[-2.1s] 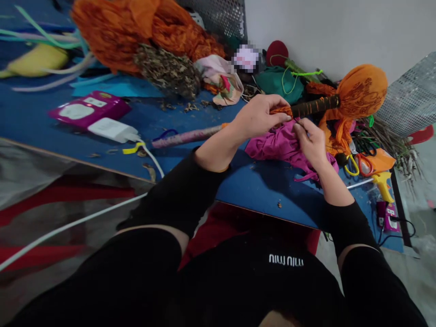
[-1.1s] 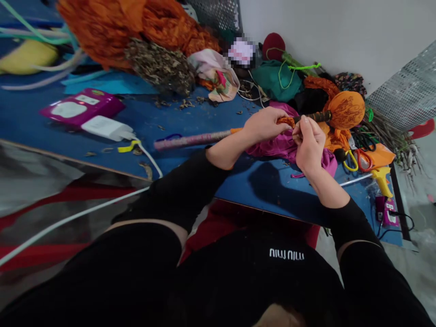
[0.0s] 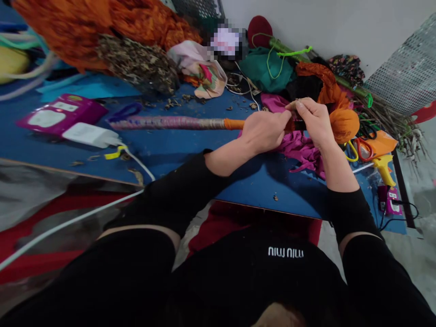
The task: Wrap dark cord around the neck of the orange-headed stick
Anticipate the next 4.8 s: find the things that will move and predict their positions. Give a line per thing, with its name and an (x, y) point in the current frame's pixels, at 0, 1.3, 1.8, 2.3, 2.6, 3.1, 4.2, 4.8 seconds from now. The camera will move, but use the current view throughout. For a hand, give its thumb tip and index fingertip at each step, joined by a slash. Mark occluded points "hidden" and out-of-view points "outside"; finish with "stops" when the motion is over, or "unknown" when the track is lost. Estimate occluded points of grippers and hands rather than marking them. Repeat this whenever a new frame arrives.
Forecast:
long stick with orange cloth head: (281, 124) (277, 110) (272, 99) (279, 109) (280, 114) hidden (283, 129) (278, 125)
thin dark cord: (298, 119) (296, 110) (283, 99) (291, 107) (291, 111) (292, 117) (300, 121) (335, 109)
left hand: (279, 128)/(284, 117) (279, 120)/(284, 114) (277, 109)/(280, 103) (280, 119)/(285, 109) (281, 120)/(283, 118) unknown
right hand: (290, 98)/(287, 112) (314, 107)/(317, 115) (294, 107)/(286, 122) (305, 100)/(289, 117) (297, 103)/(281, 119) (299, 102)/(290, 117) (288, 98)/(291, 114) (373, 84)/(371, 99)

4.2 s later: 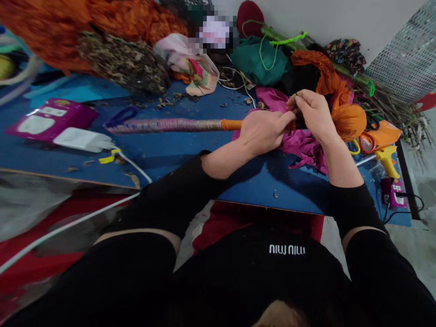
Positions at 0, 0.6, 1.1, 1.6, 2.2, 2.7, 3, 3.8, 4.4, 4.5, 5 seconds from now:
long stick with orange cloth head: (281, 124) (274, 119) (286, 83) (267, 54) (280, 75) (278, 86) (281, 94) (282, 103) (286, 111) (286, 109) (275, 96)
thin dark cord: (298, 114) (334, 99) (308, 86) (285, 55) (298, 63) (296, 62) (299, 74) (298, 81) (308, 94) (308, 92) (336, 84)
left hand: (282, 129)/(290, 120) (274, 128)/(279, 123) (292, 96)/(293, 89) (281, 63)/(275, 62) (291, 88)/(285, 82) (286, 97)/(287, 93) (287, 101)/(287, 100) (289, 111)/(292, 108) (286, 113)/(293, 105) (284, 111)/(289, 105) (272, 101)/(283, 93)
right hand: (283, 90)/(287, 107) (375, 69)/(374, 86) (345, 95)/(344, 92) (291, 60)/(287, 92) (313, 51)/(300, 92) (304, 56)/(291, 94) (310, 57)/(301, 89) (302, 53)/(291, 82) (301, 59)/(297, 88) (303, 57)/(299, 84) (368, 72)/(370, 78)

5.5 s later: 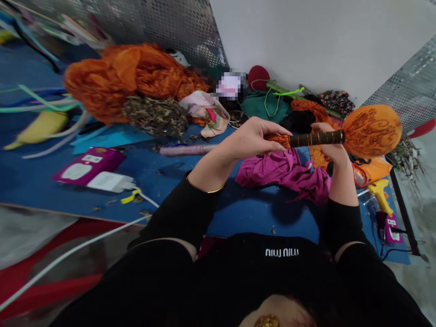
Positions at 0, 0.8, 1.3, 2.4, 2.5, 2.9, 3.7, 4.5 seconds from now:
long stick with orange cloth head: (281, 141) (274, 122) (282, 127) (284, 141) (285, 143) (286, 146) (286, 145) (277, 134)
thin dark cord: (300, 141) (288, 123) (291, 130) (295, 139) (297, 140) (299, 142) (300, 139) (298, 133)
left hand: (283, 149)/(290, 139) (279, 130)/(283, 120) (285, 135)/(286, 122) (286, 146)/(288, 142) (287, 148)/(289, 144) (284, 150)/(287, 144) (282, 149)/(289, 141) (279, 140)/(284, 133)
right hand: (304, 133)/(300, 131) (288, 136)/(288, 146) (296, 136)/(287, 151) (305, 133)/(296, 144) (306, 128)/(295, 139) (299, 123)/(290, 134) (299, 122)/(295, 133) (321, 133)/(320, 138)

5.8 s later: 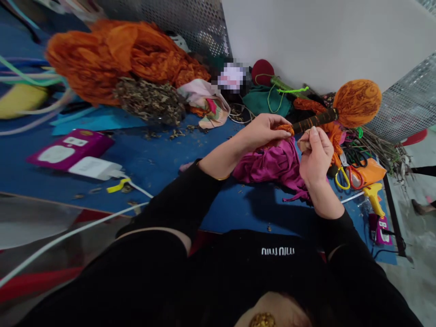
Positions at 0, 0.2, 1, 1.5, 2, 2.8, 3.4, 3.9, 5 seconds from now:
long stick with orange cloth head: (285, 130) (282, 129) (280, 131) (282, 130) (285, 140) (284, 142) (284, 147) (285, 147) (283, 132)
thin dark cord: (298, 130) (296, 129) (293, 130) (298, 130) (299, 137) (300, 140) (299, 143) (301, 141) (296, 128)
left hand: (292, 138)/(293, 131) (291, 137)/(289, 133) (282, 136)/(285, 131) (285, 139)/(288, 135) (289, 149)/(288, 148) (286, 149)/(289, 147) (284, 150)/(283, 144) (284, 150)/(290, 141) (287, 140)/(290, 132)
right hand: (313, 125)/(301, 141) (306, 125)/(295, 141) (294, 133)/(291, 144) (304, 130)/(298, 143) (308, 121)/(292, 133) (315, 117)/(298, 126) (303, 115)/(291, 126) (299, 116)/(293, 129) unknown

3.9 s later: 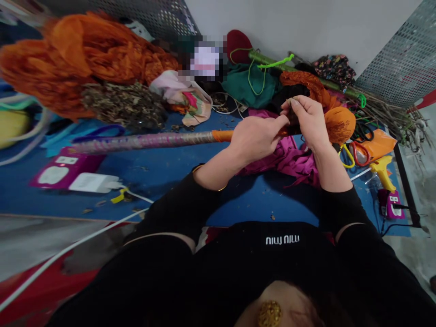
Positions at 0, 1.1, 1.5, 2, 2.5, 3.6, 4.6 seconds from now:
long stick with orange cloth head: (278, 132) (269, 114) (262, 98) (270, 107) (271, 111) (276, 124) (277, 130)
thin dark cord: (293, 122) (281, 106) (275, 97) (281, 103) (275, 106) (290, 116) (289, 123)
left hand: (277, 135)/(282, 124) (274, 122)/(277, 113) (269, 108)/(270, 99) (277, 117)/(282, 102) (278, 120)/(281, 115) (273, 129)/(282, 120) (273, 134)/(277, 126)

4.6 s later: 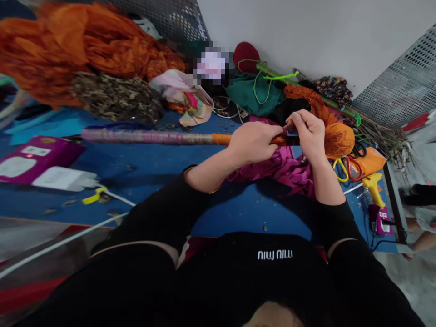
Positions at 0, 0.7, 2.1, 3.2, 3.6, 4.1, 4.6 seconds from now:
long stick with orange cloth head: (277, 140) (280, 140) (268, 126) (276, 119) (271, 118) (271, 120) (274, 125)
thin dark cord: (291, 135) (293, 134) hidden (288, 116) (284, 116) (283, 117) (281, 123)
left hand: (273, 144)/(277, 137) (274, 143)/(284, 134) (273, 137)/(278, 124) (281, 127)/(286, 118) (281, 126)/(281, 124) (277, 131)/(282, 121) (274, 129)/(277, 127)

